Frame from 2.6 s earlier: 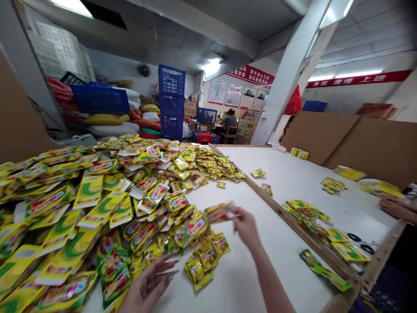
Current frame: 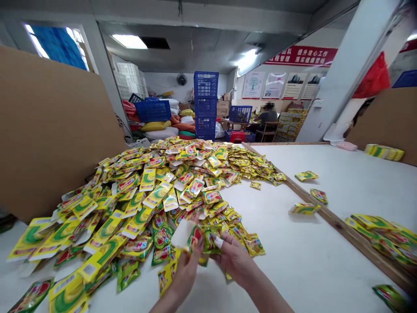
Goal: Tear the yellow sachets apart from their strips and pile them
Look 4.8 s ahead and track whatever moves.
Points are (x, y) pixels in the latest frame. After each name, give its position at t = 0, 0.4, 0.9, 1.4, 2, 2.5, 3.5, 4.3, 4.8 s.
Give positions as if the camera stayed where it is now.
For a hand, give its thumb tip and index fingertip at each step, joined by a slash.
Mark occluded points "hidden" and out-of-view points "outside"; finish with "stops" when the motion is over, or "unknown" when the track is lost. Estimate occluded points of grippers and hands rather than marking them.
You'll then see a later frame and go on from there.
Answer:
yellow candy carton: (188, 237) (209, 265) (204, 277) (198, 285) (238, 222) (336, 230) stops
yellow candy carton: hidden hidden hidden hidden hidden hidden hidden (217, 204) (206, 270)
green and yellow sachets: (212, 242) (217, 234) (216, 247) (207, 250) hidden hidden hidden hidden hidden
yellow and green sachets: hidden hidden hidden hidden hidden hidden (206, 238) (246, 212) (218, 238)
left hand: (198, 237)/(198, 226) (222, 272)/(217, 268) (221, 284)/(219, 277) (211, 288)/(208, 281) (193, 243)/(195, 229) (169, 227)/(166, 226) (200, 240)/(202, 249) (220, 217)/(219, 209) (222, 269)/(217, 269)
right hand: (217, 234)/(213, 232) (220, 237)/(221, 232) (229, 259)/(215, 250) (219, 258)/(216, 259) (254, 227)/(249, 226) (260, 239)/(263, 235) (207, 239)/(211, 233) (245, 211)/(244, 210) (223, 243)/(217, 242)

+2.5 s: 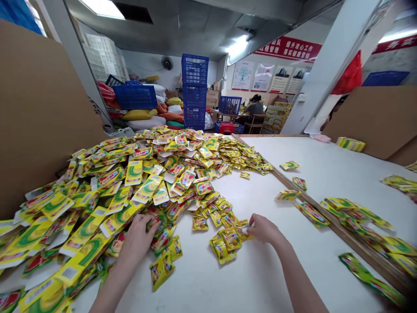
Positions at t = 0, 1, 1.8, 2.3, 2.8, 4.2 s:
yellow candy carton: hidden hidden (211, 197) (201, 261) (197, 264) (288, 194)
yellow and green sachets: hidden (200, 230) (239, 203) (212, 230) (206, 234) hidden
left hand: (160, 222)/(156, 221) (193, 233)/(196, 241) (213, 208)/(212, 201) (217, 259)/(211, 260) (211, 269)/(208, 265) (179, 233)/(175, 224)
right hand: (250, 227)/(253, 223) (200, 231)/(205, 225) (239, 202)/(237, 201) (217, 234)/(212, 234) (223, 243)/(217, 249) (247, 224)/(250, 222)

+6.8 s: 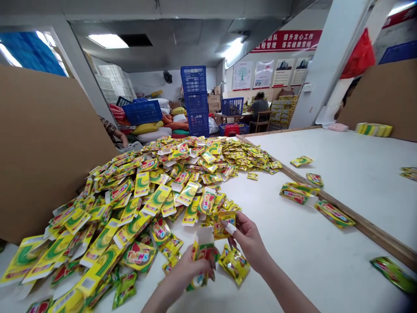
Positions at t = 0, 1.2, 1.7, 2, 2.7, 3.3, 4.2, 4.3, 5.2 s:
yellow candy carton: (203, 261) (275, 195) (355, 230) stops
yellow candy carton: hidden hidden hidden hidden (171, 233) (176, 221) (204, 263) (204, 267) (319, 200)
green and yellow sachets: (207, 254) (207, 254) (207, 254) (207, 252) (209, 252) (215, 236) (213, 243) (211, 244) hidden
left hand: (210, 263)/(212, 257) (183, 240)/(181, 233) (172, 233)/(175, 232) (179, 231)/(182, 234) (198, 247)/(194, 237) (184, 249)/(178, 238) (216, 276)/(214, 268) (216, 276)/(213, 263) (121, 287)/(125, 270)
right hand: (224, 224)/(224, 220) (287, 203)/(283, 199) (219, 243)/(219, 237) (212, 247)/(212, 242) (210, 252)/(208, 250) (215, 234)/(217, 232) (226, 248)/(214, 239) (226, 246)/(221, 244) (263, 217)/(264, 212)

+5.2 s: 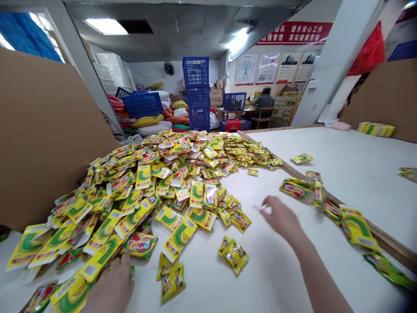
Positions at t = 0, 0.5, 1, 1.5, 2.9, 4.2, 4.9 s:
yellow candy carton: (180, 238) (180, 238) (180, 238) (180, 238) (199, 216) (202, 266) (200, 278)
yellow sachets: (234, 255) (231, 232) (212, 236) (212, 245) (217, 225) (211, 242) hidden
left hand: (124, 273)/(127, 258) (196, 227)/(196, 214) (206, 233)/(206, 221) (208, 250)/(194, 213) (189, 224)/(192, 213) (220, 272)/(214, 257) (220, 278)/(220, 257)
right hand: (263, 211)/(263, 206) (243, 231)/(235, 228) (213, 233)/(219, 236) (225, 247)/(219, 246) (219, 233)/(211, 228) (219, 242)/(223, 247) (218, 257)/(212, 264)

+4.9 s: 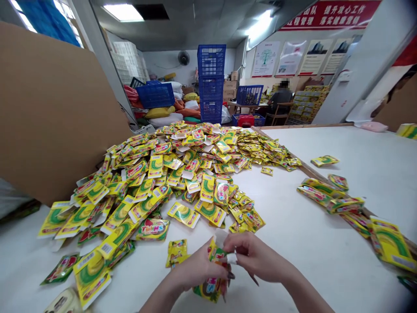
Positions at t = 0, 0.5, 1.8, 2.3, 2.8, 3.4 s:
left hand: (232, 277)/(232, 255) (184, 250)/(184, 237) (142, 206)/(141, 200) unknown

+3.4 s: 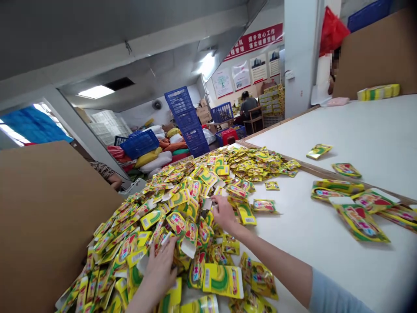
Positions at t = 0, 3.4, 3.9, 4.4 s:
left hand: (171, 269)/(179, 239) (151, 265)/(154, 251) unknown

